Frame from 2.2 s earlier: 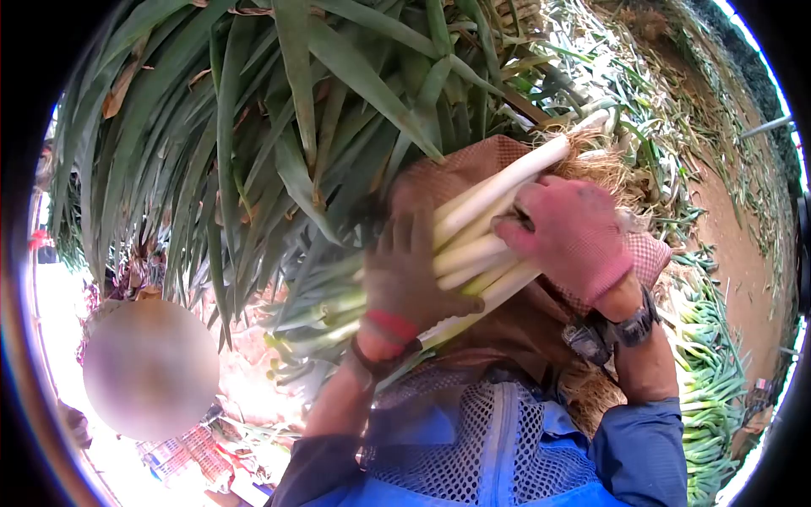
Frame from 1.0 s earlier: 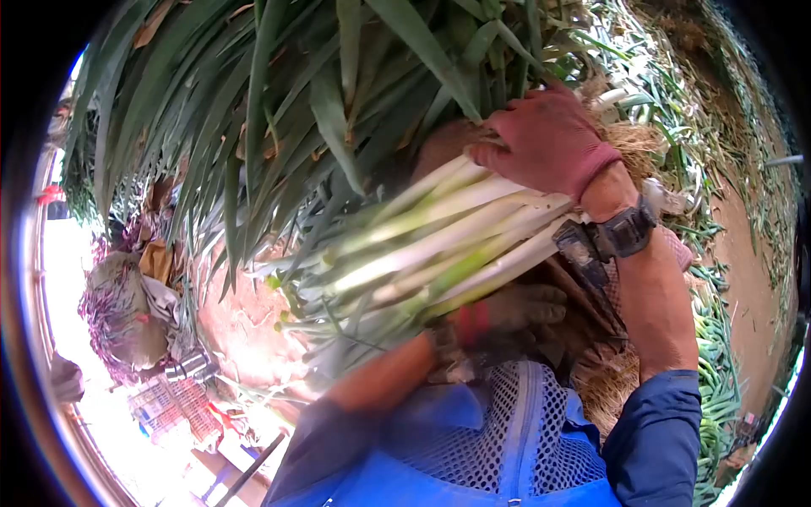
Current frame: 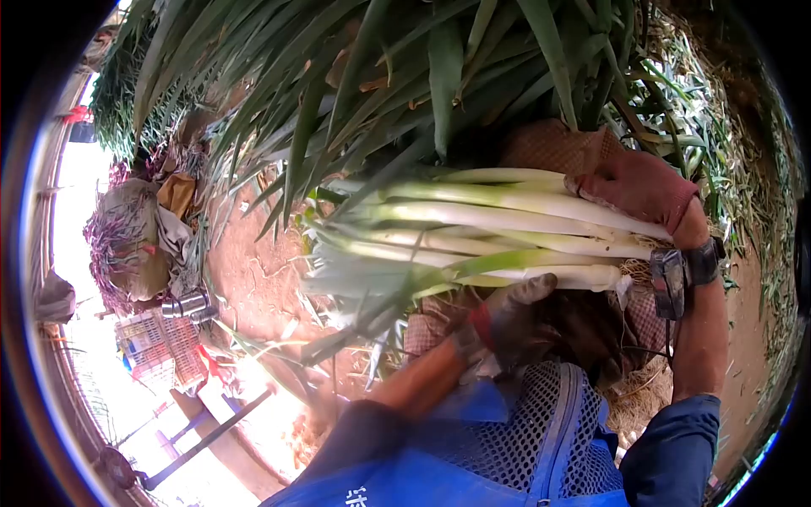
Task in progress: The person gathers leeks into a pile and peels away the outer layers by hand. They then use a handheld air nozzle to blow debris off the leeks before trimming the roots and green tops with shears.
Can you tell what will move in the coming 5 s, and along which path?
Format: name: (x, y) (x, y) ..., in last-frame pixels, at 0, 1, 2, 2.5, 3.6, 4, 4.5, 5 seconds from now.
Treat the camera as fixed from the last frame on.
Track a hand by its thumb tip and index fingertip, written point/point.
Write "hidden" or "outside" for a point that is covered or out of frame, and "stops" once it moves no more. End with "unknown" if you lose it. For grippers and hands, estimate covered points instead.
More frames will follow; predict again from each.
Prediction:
bundle of peeled leeks: (475, 231) (665, 296) hidden hidden outside stops
left hand: (546, 274)/(587, 273) (725, 344)/(727, 315) (680, 492)/(676, 487) unknown
right hand: (571, 182)/(586, 178) (517, 394)/(518, 273) unknown

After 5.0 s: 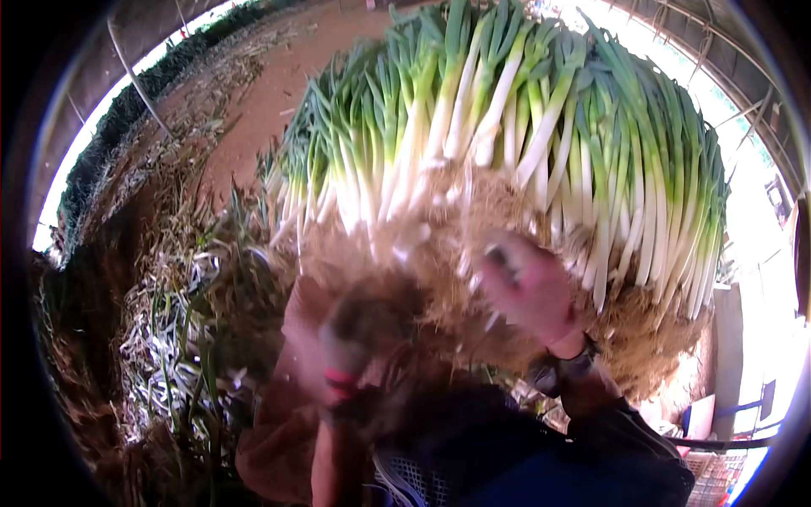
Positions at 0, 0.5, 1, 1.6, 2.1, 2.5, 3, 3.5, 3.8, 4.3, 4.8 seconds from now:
left hand: (373, 308)/(362, 277) (293, 361)/(285, 349) (378, 347)/(370, 328) (386, 343)/(380, 324) (386, 348)/(380, 326) (375, 359)/(364, 338) (376, 355)/(367, 334) (367, 362)/(360, 339) (358, 374)/(350, 349) (364, 372)/(356, 347) (315, 392)/(312, 376)
right hand: (477, 258)/(486, 231) (408, 350)/(411, 337) (449, 297)/(442, 299) (477, 273)/(469, 283) (416, 243)/(397, 244) (432, 193)/(421, 191) (426, 249)/(426, 240) (488, 182)/(500, 173) (481, 166)/(473, 144) (466, 258)/(460, 235) (357, 314)/(350, 289)

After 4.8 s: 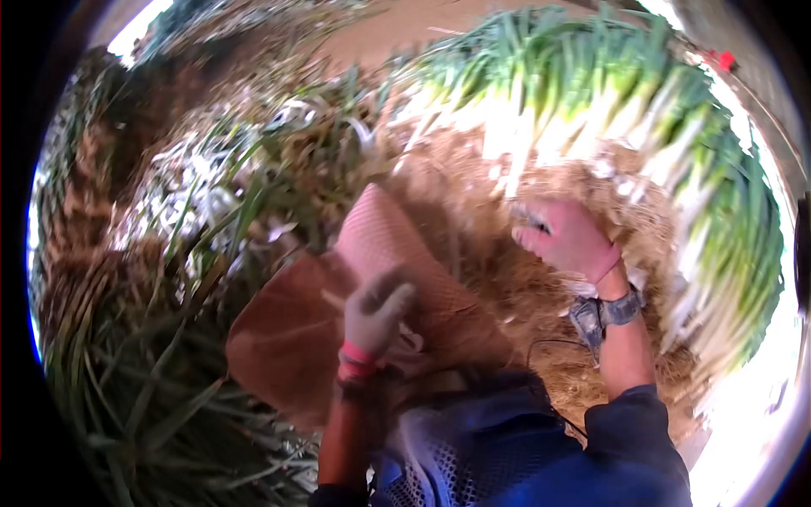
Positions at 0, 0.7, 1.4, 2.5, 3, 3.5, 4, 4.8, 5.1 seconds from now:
air nozzle gun: hidden hidden hidden (264, 418) (245, 319) (273, 284) (272, 295) (313, 272) (316, 257)
bunch of unpeeled leeks: hidden hidden hidden (106, 430) (106, 430) (92, 391) (94, 395) (215, 356) (215, 315)
left hand: (404, 283)/(404, 265) (236, 399)/(231, 396) (239, 398)/(239, 400) (239, 402)/(246, 384) unknown
right hand: (520, 226)/(516, 201) (405, 222)/(407, 210) (388, 198)/(389, 202) (316, 415)/(255, 381) (274, 349)/(252, 313) (307, 313)/(282, 281) (303, 319)/(284, 292) (336, 303)/(322, 265) (333, 281)/(321, 246)

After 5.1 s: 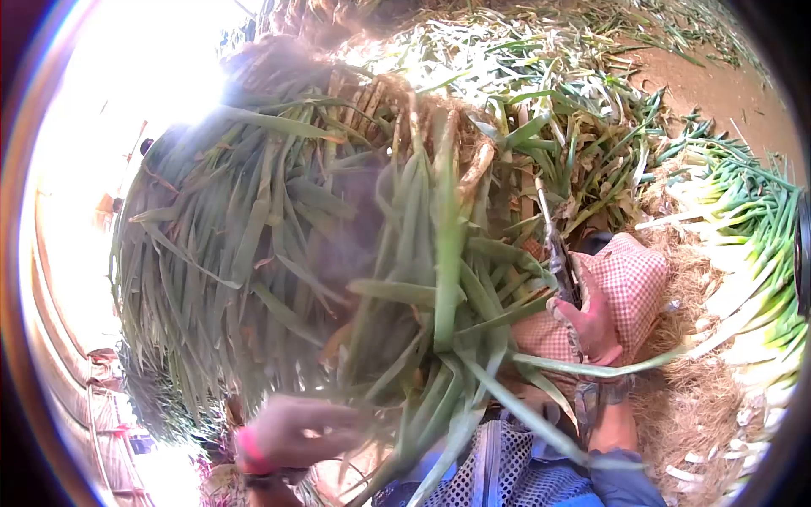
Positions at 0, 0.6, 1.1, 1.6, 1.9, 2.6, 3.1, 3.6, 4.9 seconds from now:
air nozzle gun: (559, 264) (553, 299) (558, 263) (539, 275) (574, 250) (507, 291) (520, 215) (501, 255) (517, 293)
single leek: hidden hidden (494, 237) (522, 234) (522, 245) (479, 233) (482, 228) (485, 229) (533, 275)
left hand: (353, 443)/(353, 410) (448, 187)/(415, 171) (472, 297)/(455, 271) (512, 265)/(502, 242) (518, 274)/(503, 257) (485, 263)/(470, 254) (489, 264)/(469, 255) (490, 264)/(469, 257) (438, 203)/(433, 193)
right hand: (555, 298)/(568, 258) (561, 349)/(574, 290) (561, 312)/(579, 259) (539, 312)/(555, 260) (568, 290)/(592, 248) (517, 335)/(527, 283) (530, 244)/(539, 207) (516, 296)/(523, 248) (523, 342)/(535, 282)

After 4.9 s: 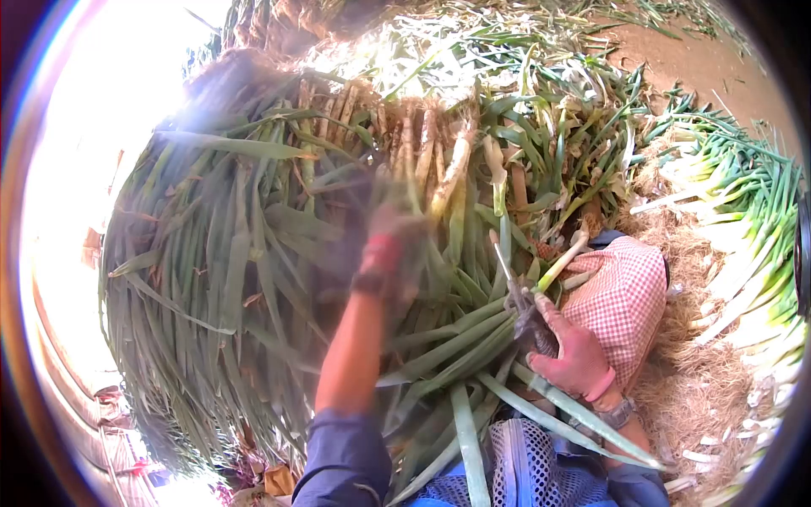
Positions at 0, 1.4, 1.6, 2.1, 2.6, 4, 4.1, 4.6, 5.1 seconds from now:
air nozzle gun: (523, 307) (499, 285) (508, 329) (499, 325) (497, 272) (497, 315) (496, 309) (497, 205) (502, 252)
thin leek: hidden (456, 248) (462, 255) (461, 264) (460, 268) (506, 271) stops
single leek: hidden hidden hidden (457, 221) (457, 221) (459, 241) (459, 240) (465, 228) (466, 235)
left hand: (430, 216)/(423, 205) (469, 287)/(453, 256) (475, 295)/(455, 266) (473, 292)/(458, 268) (474, 293)/(462, 278) (462, 267)/(444, 252) (464, 266)/(445, 254) (464, 261)/(454, 258) (465, 263)/(450, 266)
right hand: (535, 356)/(542, 292) (514, 328)/(521, 270) (528, 377)/(529, 313) (515, 367)/(517, 302) (508, 310)/(514, 254) (513, 355)/(516, 296) (508, 344)/(511, 289) (509, 231)/(507, 191) (516, 285)/(519, 232)

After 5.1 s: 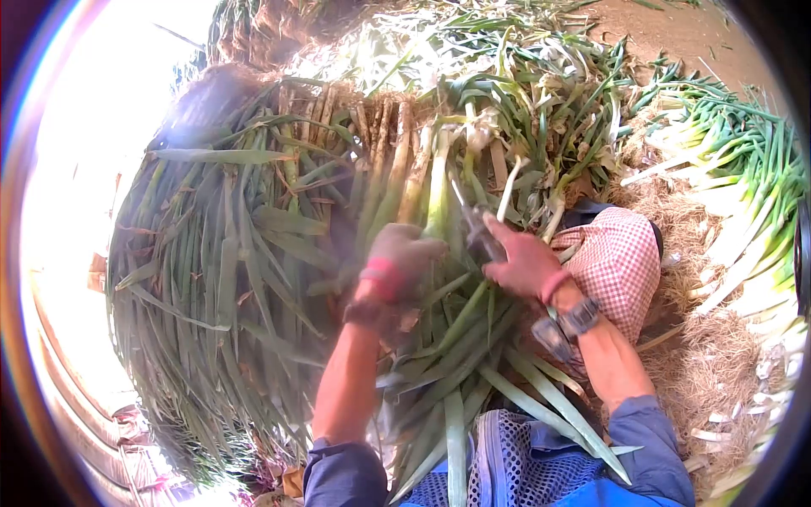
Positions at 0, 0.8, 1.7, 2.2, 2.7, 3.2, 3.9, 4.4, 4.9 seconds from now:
air nozzle gun: (478, 231) (525, 306) (511, 286) (446, 290) (434, 320) (446, 207) (476, 287) (483, 298) (497, 288)
single leek: (435, 215) (422, 170) (523, 244) (497, 244) stops
thick leek: (408, 205) (408, 205) (408, 205) (408, 205) (391, 213) (395, 202) (358, 205) (385, 219) (478, 262)
left hand: (440, 244)/(428, 249) (417, 184)/(423, 180) (496, 298)/(492, 290) (396, 278)/(380, 272) (323, 173)/(329, 167) (394, 293)/(374, 273) (360, 248)/(353, 224) (401, 258)/(382, 214) (487, 335)/(466, 283)
right hand: (495, 262)/(495, 209) (533, 348)/(541, 281) (517, 335)/(528, 267) (464, 334)/(467, 270) (458, 358)/(457, 292) (454, 234)/(460, 189) (499, 343)/(499, 261) (506, 355)/(504, 271) (510, 339)/(518, 262)

